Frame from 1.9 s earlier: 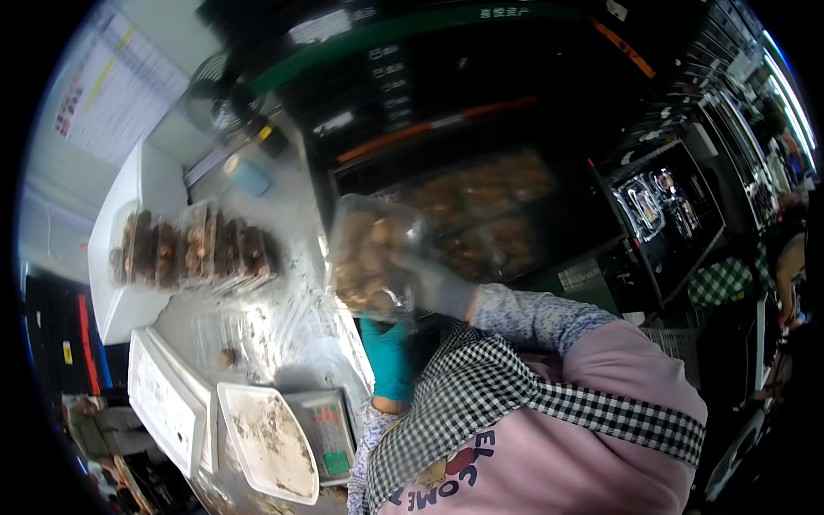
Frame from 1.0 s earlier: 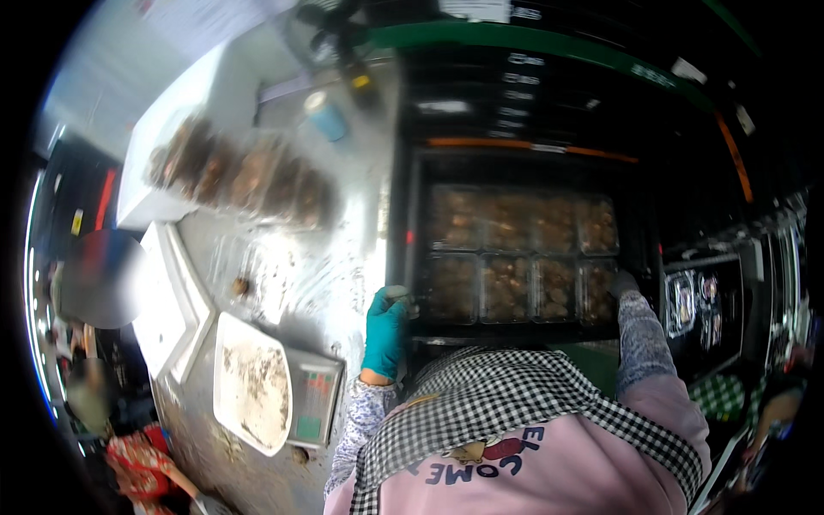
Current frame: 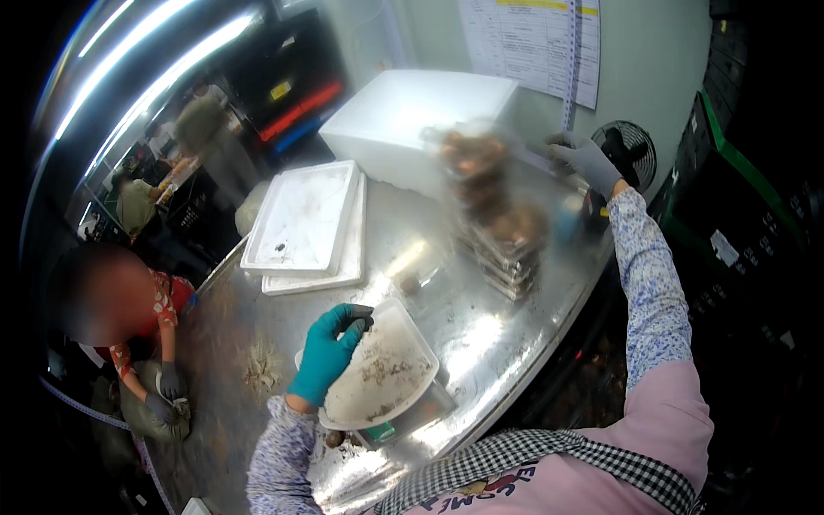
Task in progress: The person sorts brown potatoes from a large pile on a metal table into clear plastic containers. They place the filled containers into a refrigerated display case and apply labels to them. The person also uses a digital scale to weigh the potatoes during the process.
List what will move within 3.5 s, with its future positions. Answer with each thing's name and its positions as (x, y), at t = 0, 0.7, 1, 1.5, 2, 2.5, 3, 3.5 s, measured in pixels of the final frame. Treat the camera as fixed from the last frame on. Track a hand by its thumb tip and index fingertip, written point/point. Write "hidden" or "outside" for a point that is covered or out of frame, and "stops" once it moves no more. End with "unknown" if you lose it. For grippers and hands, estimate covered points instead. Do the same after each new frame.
white foam box: (415, 129) (427, 127) (426, 132) (429, 120) (429, 117) (426, 115) (432, 116) (425, 110)
long strip of green and white labels: hidden (426, 112) (426, 112) (426, 112) (430, 125) (432, 130) (429, 92) (402, 67)
left hand: (363, 325)/(367, 314) (414, 142)/(406, 156) (420, 141)/(422, 151) (420, 148)/(417, 156) (436, 131)/(436, 130) (437, 141)/(433, 137) (383, 68)/(379, 60) (362, 44)/(362, 41)
right hand: (554, 148)/(548, 144) (494, 120)/(498, 134) (488, 121)/(493, 134) (486, 121)/(499, 129) (481, 125)/(510, 123) (471, 126)/(501, 121) (469, 122)/(504, 118) (497, 108)/(503, 113)

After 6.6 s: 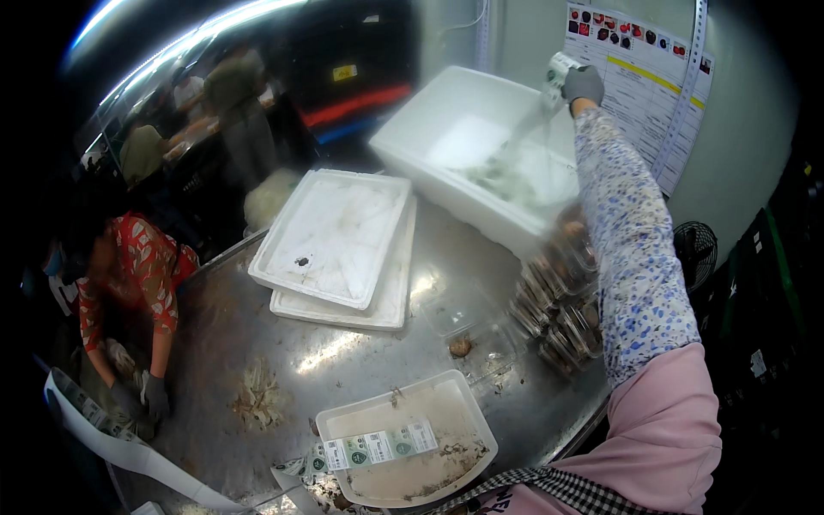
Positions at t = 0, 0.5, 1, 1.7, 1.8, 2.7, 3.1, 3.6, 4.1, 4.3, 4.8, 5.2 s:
long strip of green and white labels: hidden (194, 375) (465, 289) (634, 390) (592, 396) (600, 444) (627, 468) (639, 450) (638, 427) (635, 418) (592, 418) (567, 412)
second strip of green and white labels: (541, 109) (630, 150) (630, 150) hidden hidden hidden hidden hidden hidden hidden hidden hidden
green and white label sticker: hidden hidden hidden hidden hidden hidden hidden hidden (611, 512) (611, 508) (623, 456) (600, 432)
right hand: (556, 70)/(565, 75) (392, 235)/(371, 206) (546, 410)/(523, 374) (664, 500)/(666, 493) outside outside (650, 502)/(657, 494) outside/(653, 512) (621, 511)/(624, 505) (622, 505)/(625, 502) (632, 459)/(633, 456) (611, 431)/(617, 425)

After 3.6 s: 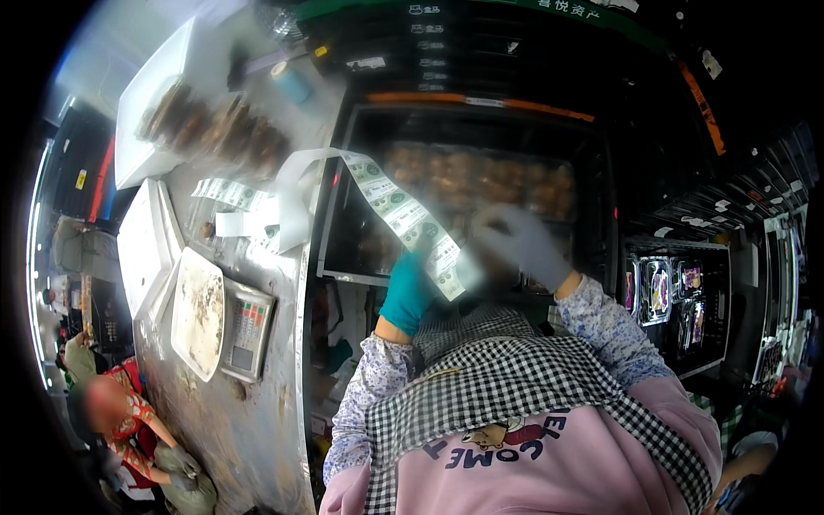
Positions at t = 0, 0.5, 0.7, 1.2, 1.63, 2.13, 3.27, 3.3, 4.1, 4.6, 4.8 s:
long strip of green and white labels: (315, 174) (306, 156) (304, 151) (278, 186) (272, 199) (282, 186) (298, 182) (296, 180) (299, 193) (300, 184) (295, 190)
green and white label sticker: hidden (406, 255) (397, 251) (406, 185) (401, 178) (388, 165) stops
left hand: (426, 234)/(442, 233) (400, 233)/(413, 230) (385, 223)/(403, 227) (304, 220)/(316, 216) (320, 239)/(333, 238) (336, 228)/(345, 223) (351, 235)/(360, 230) (344, 233)/(353, 229) (344, 229)/(355, 225) (358, 230)/(360, 221) (335, 215)/(351, 210)
right hand: (478, 232)/(477, 222) (420, 245)/(415, 235) (407, 238)/(408, 232) (412, 177)/(419, 173) (405, 167)/(410, 157) (380, 177)/(390, 168) (385, 235)/(387, 231) (391, 229)/(394, 224) (450, 176)/(457, 159) (388, 248)/(402, 248) (391, 264)/(396, 252)

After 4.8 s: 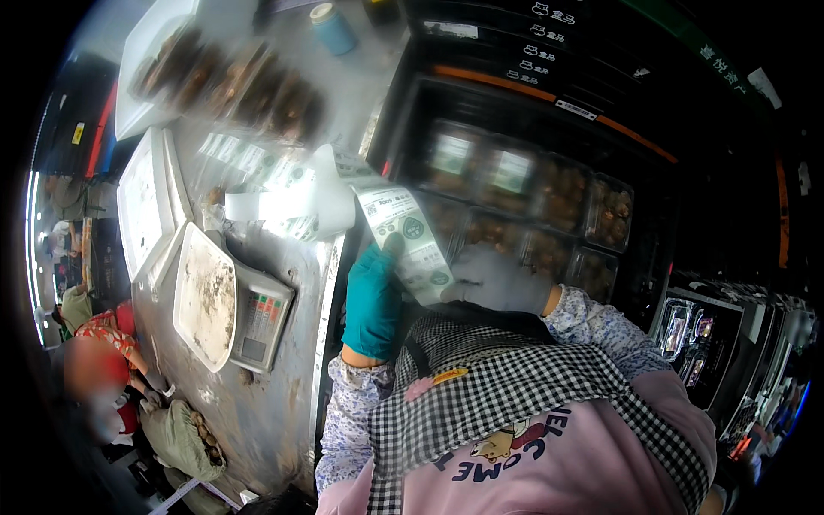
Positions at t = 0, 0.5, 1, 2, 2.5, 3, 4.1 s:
long strip of green and white labels: (337, 187) (326, 209) (312, 213) (284, 228) (307, 220) (329, 207) (311, 246)
green and white label sticker: hidden (422, 306) (400, 300) (431, 233) stops
green and white label sticker: hidden hidden hidden hidden hidden (402, 295) (485, 250)
left hand: (394, 236)/(412, 226) (402, 291)/(409, 272) (383, 294)/(397, 281) (273, 309)/(284, 291) (368, 299)/(376, 281) (385, 283)/(403, 277) (365, 299)/(377, 284)
right hand: (449, 294)/(454, 278) (422, 291)/(421, 284) (404, 299)/(406, 289) (438, 228)/(437, 205) (403, 266)/(413, 258) (421, 303)/(422, 288) (498, 245)/(500, 230)

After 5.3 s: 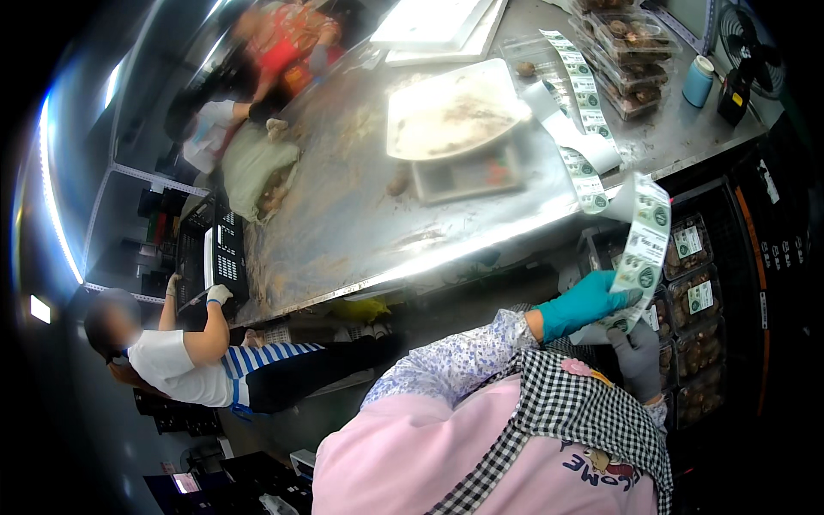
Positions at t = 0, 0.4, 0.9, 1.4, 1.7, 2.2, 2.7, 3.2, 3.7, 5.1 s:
long strip of green and white labels: (618, 200) (610, 204) (608, 200) (604, 198) stops
left hand: (636, 294)/(641, 292) (626, 263)/(628, 271) (619, 260)/(621, 265) (618, 256)/(620, 262) stops

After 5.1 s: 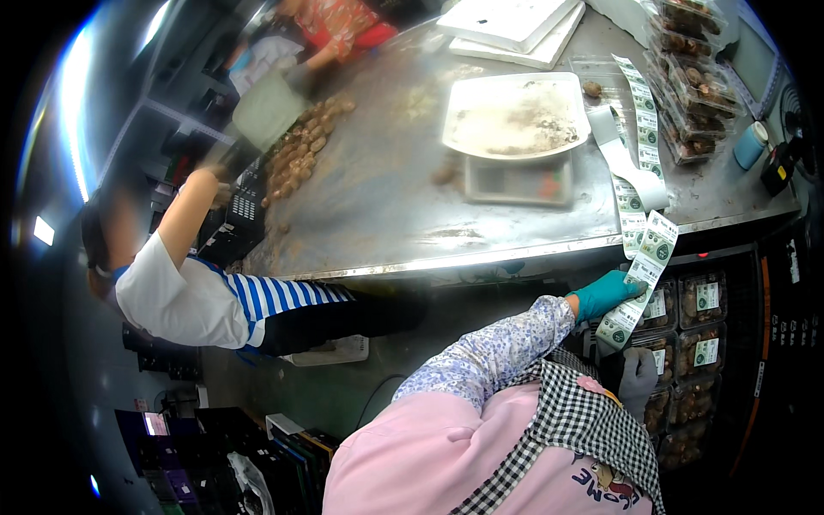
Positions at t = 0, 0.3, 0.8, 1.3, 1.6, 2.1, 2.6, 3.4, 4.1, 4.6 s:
long strip of green and white labels: (642, 229) (641, 228) (642, 229) (642, 230) (642, 230) (642, 229) (646, 230) (641, 208) (643, 205) (639, 220)

